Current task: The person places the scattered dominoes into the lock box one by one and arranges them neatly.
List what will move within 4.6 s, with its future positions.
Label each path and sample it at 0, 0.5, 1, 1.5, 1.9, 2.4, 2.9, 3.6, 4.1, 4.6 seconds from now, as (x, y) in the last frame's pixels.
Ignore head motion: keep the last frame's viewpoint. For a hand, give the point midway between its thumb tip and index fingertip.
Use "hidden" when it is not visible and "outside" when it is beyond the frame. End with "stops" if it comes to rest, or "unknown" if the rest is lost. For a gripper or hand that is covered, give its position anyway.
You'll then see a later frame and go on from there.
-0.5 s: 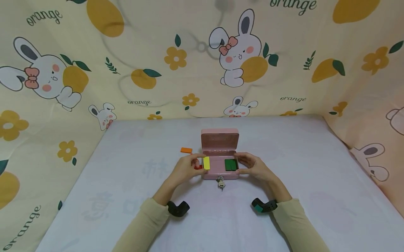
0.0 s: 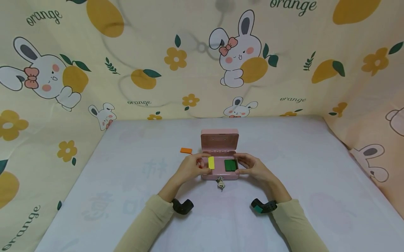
yellow domino: (211, 163) (216, 163) (219, 163) (221, 164) stops
left hand: (216, 164) (221, 163) (225, 164) (227, 165) stops

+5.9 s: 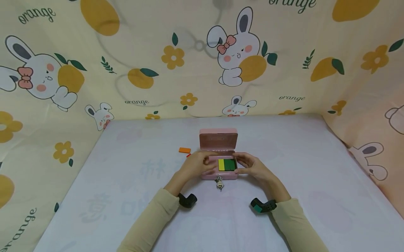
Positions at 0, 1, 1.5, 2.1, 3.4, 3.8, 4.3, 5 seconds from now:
left hand: (223, 160) (213, 163) (207, 166) (202, 170) (194, 169) stops

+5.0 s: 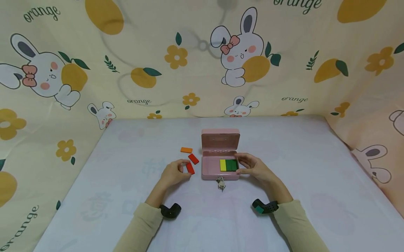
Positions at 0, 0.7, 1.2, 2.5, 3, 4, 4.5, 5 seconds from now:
red domino: (190, 168) (190, 169) (191, 169) (194, 161) (197, 160) (204, 158) (207, 158) (211, 158)
left hand: (196, 169) (195, 169) (196, 169) (199, 162) (202, 161) (209, 158) (213, 159) (216, 159)

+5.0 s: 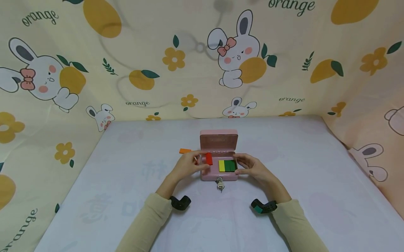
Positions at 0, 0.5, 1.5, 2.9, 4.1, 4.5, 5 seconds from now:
red domino: (209, 159) (214, 161) (217, 164) stops
left hand: (214, 160) (220, 161) (223, 165) stops

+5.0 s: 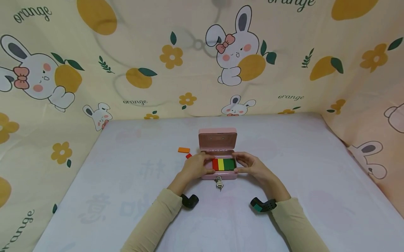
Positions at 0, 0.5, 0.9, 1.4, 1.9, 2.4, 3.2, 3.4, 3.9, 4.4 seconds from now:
left hand: (221, 164) (221, 164) (218, 162) (211, 157) (202, 153) (198, 154) (197, 159) stops

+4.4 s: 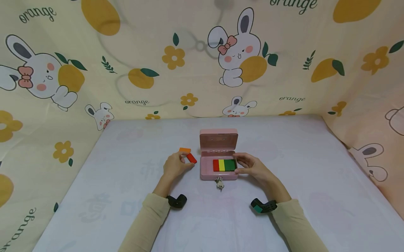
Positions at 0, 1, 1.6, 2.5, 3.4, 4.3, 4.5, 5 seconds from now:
red domino: (192, 159) (193, 157) (194, 157) (197, 157) (202, 157) (205, 159) stops
left hand: (197, 159) (198, 158) (200, 158) (202, 158) (206, 157) (211, 159) stops

